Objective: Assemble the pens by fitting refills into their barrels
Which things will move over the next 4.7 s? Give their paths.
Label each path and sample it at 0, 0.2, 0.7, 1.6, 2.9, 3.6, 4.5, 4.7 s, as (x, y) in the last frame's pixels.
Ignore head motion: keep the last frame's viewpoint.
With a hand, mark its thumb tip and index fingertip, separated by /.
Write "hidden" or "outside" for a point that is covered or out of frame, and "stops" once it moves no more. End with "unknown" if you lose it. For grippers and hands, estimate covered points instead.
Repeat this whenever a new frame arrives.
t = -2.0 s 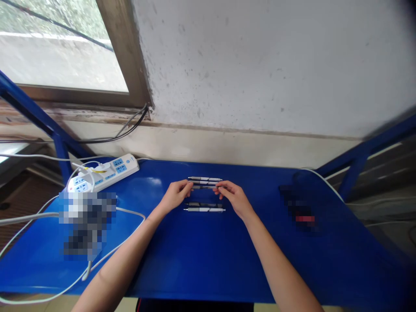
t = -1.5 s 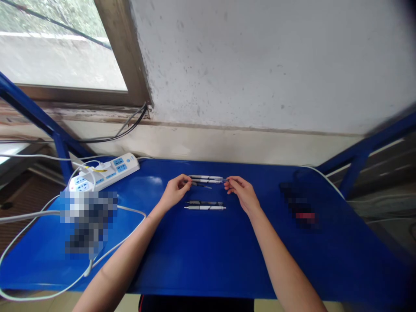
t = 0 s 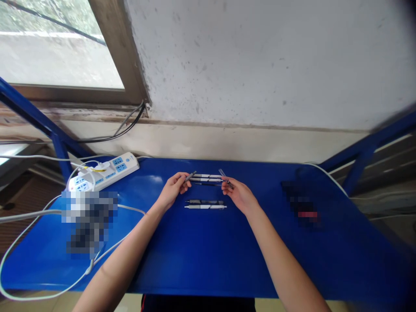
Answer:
translucent pen barrel: (224, 177) (225, 177) (226, 177) (227, 179) (226, 177) (227, 178) (234, 177) (232, 171)
thin pen refill: (209, 185) (209, 185) (209, 185) (209, 184) (211, 180) (205, 180) (204, 173) (202, 172)
left hand: (188, 175)/(190, 176) (189, 176)/(191, 175) (183, 172)/(188, 176) (188, 174)/(182, 186) (190, 177)/(189, 177) (197, 184)/(195, 182) (189, 176)/(187, 177) (188, 176)/(186, 176)
right hand: (228, 178)/(223, 178) (228, 179)/(223, 178) (229, 180)/(228, 180) (219, 188)/(216, 186) (222, 183)/(221, 185) (225, 179)/(228, 193) (235, 180)/(237, 182) (237, 174)/(231, 177)

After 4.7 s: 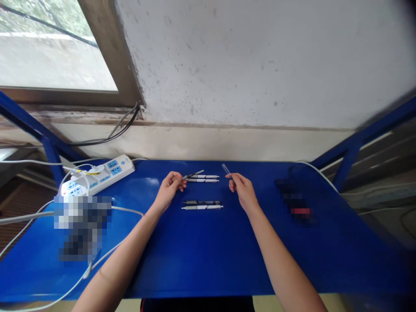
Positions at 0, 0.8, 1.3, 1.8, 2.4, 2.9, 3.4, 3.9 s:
dark pen front section with grip: (188, 177) (191, 180) (191, 180) (194, 181) (194, 189) (195, 183) (194, 185) (193, 180)
translucent pen barrel: (227, 171) (218, 179) (211, 182) (212, 180) (210, 185) (211, 181) stops
left hand: (183, 177)/(181, 177) (187, 178)/(186, 180) (189, 180)/(189, 178) (191, 183)/(189, 180) (191, 183)/(189, 189) (193, 185)/(190, 186) (192, 184)/(190, 186) (188, 181)/(188, 178)
right hand: (232, 173)/(227, 177) (222, 179)/(221, 179) (217, 181)/(216, 190) (221, 178)/(220, 186) (220, 179)/(219, 187) (221, 178)/(221, 187) (220, 178)/(219, 187) (220, 180)/(215, 186)

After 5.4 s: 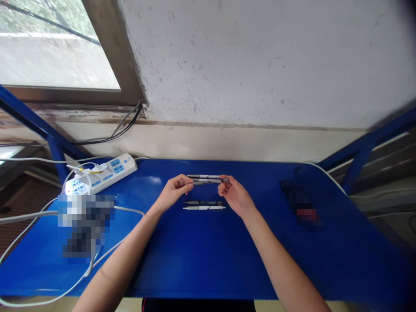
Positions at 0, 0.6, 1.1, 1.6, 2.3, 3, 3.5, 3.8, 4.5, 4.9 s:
dark pen front section with grip: (193, 203) (193, 203) (193, 203) (193, 203) (196, 196) (198, 190) stops
translucent pen barrel: (212, 203) (212, 203) (212, 203) (212, 203) (213, 196) (211, 191) stops
left hand: (194, 185)/(193, 183) (188, 187)/(191, 186) (187, 187)/(190, 187) (185, 185)/(189, 183) (192, 186)/(195, 188) (197, 191)/(199, 191) (197, 189)/(196, 195) (196, 188)/(194, 196) (198, 190)/(197, 194) (198, 189)/(196, 197)
right hand: (230, 177)/(221, 178) (219, 188)/(215, 186) (220, 188)/(218, 187) (223, 187)/(219, 184) (210, 198)/(209, 197) (215, 189)/(213, 194) (214, 189)/(212, 194) (214, 188)/(213, 196) (218, 185)/(212, 189) (216, 185)/(212, 191)

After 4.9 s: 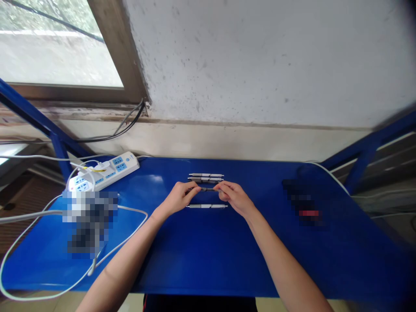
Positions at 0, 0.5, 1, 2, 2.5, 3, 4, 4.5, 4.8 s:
dark pen front section with grip: (200, 189) (200, 186) (200, 188) (200, 188) (200, 185) (198, 183) (187, 176) stops
translucent pen barrel: (213, 189) (216, 187) (216, 188) (217, 183) (217, 183) (218, 183) (228, 178) (229, 170) (230, 170)
left hand: (200, 187)/(198, 195) (201, 187)/(201, 190) (199, 185)/(194, 196) (201, 188)/(199, 184) (199, 185)/(199, 191) (196, 181)/(194, 190) (187, 175)/(186, 178) (189, 175)/(187, 175) (188, 174)/(187, 172)
right hand: (219, 183)/(215, 190) (223, 180)/(230, 197) (222, 181)/(230, 196) (220, 182)/(218, 188) (221, 181)/(219, 186) (221, 181)/(219, 185) (231, 175)/(232, 184) (232, 174)/(228, 175) (232, 175)/(228, 175)

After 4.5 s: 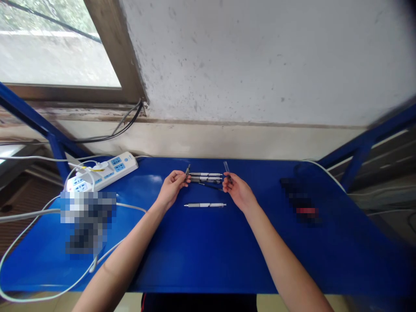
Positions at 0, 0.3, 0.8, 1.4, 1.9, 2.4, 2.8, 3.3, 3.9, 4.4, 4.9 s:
thin pen refill: (210, 187) (210, 187) (210, 187) (210, 187) (210, 187) (210, 189) (211, 181) (212, 178) (209, 177) (206, 177) (203, 177)
left hand: (187, 175)/(185, 175) (186, 174)/(186, 172) (185, 174)/(187, 171) (187, 176)/(189, 173) (188, 175)/(191, 173) (184, 172)/(190, 178) (194, 178)/(191, 177) (192, 178)/(192, 177) (191, 178)/(191, 176) (195, 181)/(195, 178) (194, 181)/(194, 177)
right hand: (230, 174)/(226, 174) (230, 174)/(226, 175) (226, 177)/(225, 176) (230, 181)/(231, 179) (231, 182)/(231, 181) (216, 189)/(216, 192) (218, 185)/(218, 187) (221, 182)/(221, 182) (227, 177)/(223, 176) (223, 178)/(219, 178) (229, 177)/(230, 175)

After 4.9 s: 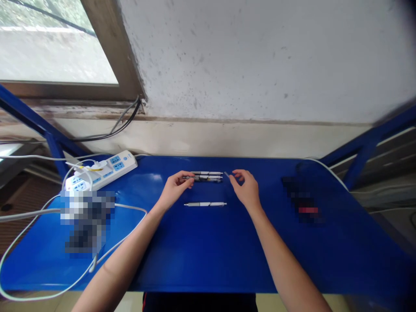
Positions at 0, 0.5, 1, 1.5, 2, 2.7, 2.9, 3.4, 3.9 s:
dark pen front section with grip: (190, 177) (187, 176) (188, 176) (197, 180) (197, 180) (199, 182) (199, 182) (202, 184) (225, 193)
translucent pen barrel: (227, 175) (228, 173) (224, 177) (210, 181) (214, 181) (214, 181) (214, 181) (218, 180) (240, 178)
left hand: (194, 180)/(194, 176) (191, 177)/(192, 174) (191, 178)/(192, 174) (195, 179)/(195, 186) (197, 183)/(197, 176) (198, 181)/(200, 183) (198, 184)/(199, 180) (199, 185)/(200, 189) (196, 180)/(200, 183)
right hand: (230, 176)/(231, 174) (236, 172)/(232, 173) (229, 174)/(226, 178) (218, 181)/(210, 182) (220, 179)/(214, 179) (220, 179)/(215, 180) (220, 179)/(215, 180) (222, 178)/(216, 180) (246, 167)/(238, 173)

